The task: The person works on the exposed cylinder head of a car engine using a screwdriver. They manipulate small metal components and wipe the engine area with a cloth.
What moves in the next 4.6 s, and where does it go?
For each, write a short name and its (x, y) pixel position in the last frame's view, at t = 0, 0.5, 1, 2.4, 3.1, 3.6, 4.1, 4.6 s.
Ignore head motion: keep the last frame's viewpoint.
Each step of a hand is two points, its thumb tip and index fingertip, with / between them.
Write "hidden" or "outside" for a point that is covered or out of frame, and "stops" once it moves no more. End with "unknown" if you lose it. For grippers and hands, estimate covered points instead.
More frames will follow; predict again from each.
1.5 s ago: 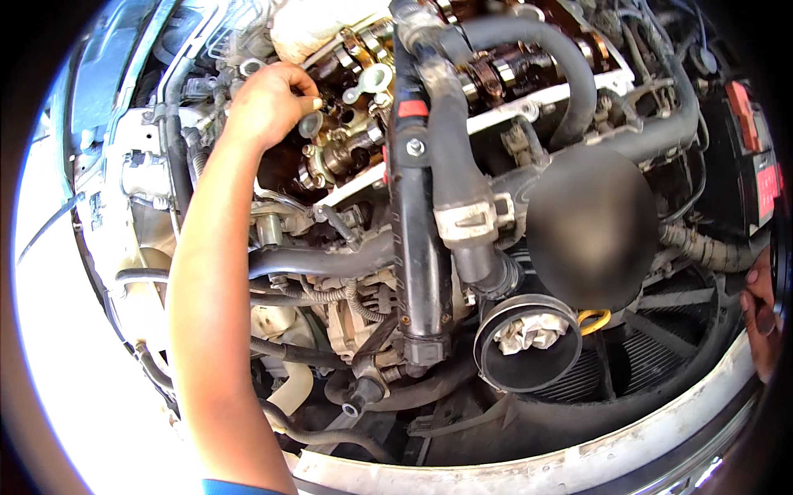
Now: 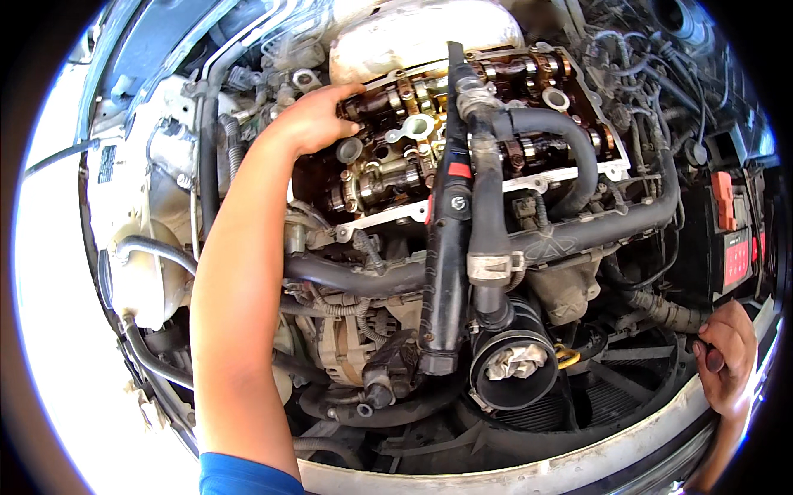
red-handled screwdriver: (715, 359) (714, 361) (715, 365) stops
left hand: (352, 130)/(360, 88) (355, 134)/(359, 87) (356, 132)/(344, 82) (352, 131)/(346, 83) (355, 129)/(349, 83) stops

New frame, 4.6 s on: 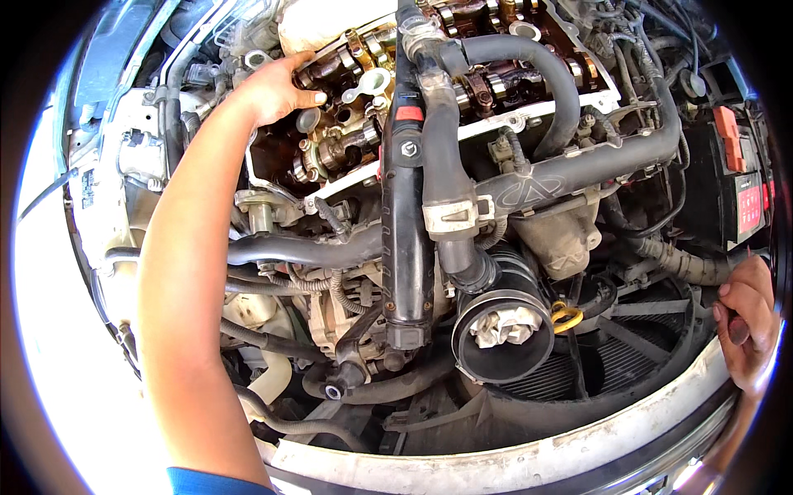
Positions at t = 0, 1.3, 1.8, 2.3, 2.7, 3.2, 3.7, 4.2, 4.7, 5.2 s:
small metal rocker arm: hidden hidden hidden (277, 54) (296, 51) (305, 51) (313, 53) (320, 64) (324, 65) (327, 69)
left hand: (318, 100)/(307, 54) (299, 90)/(286, 64) (314, 98)/(308, 97) (261, 57)/(262, 68) (278, 55)/(279, 62) (288, 56)/(294, 57) (293, 57)/(300, 57) (292, 61)/(318, 54) (292, 64)/(319, 54) (308, 72)/(309, 72)
right hand: (718, 304)/(725, 295) (719, 312)/(722, 289) (721, 314)/(724, 282) (726, 312)/(732, 281) (722, 308)/(728, 275) stops

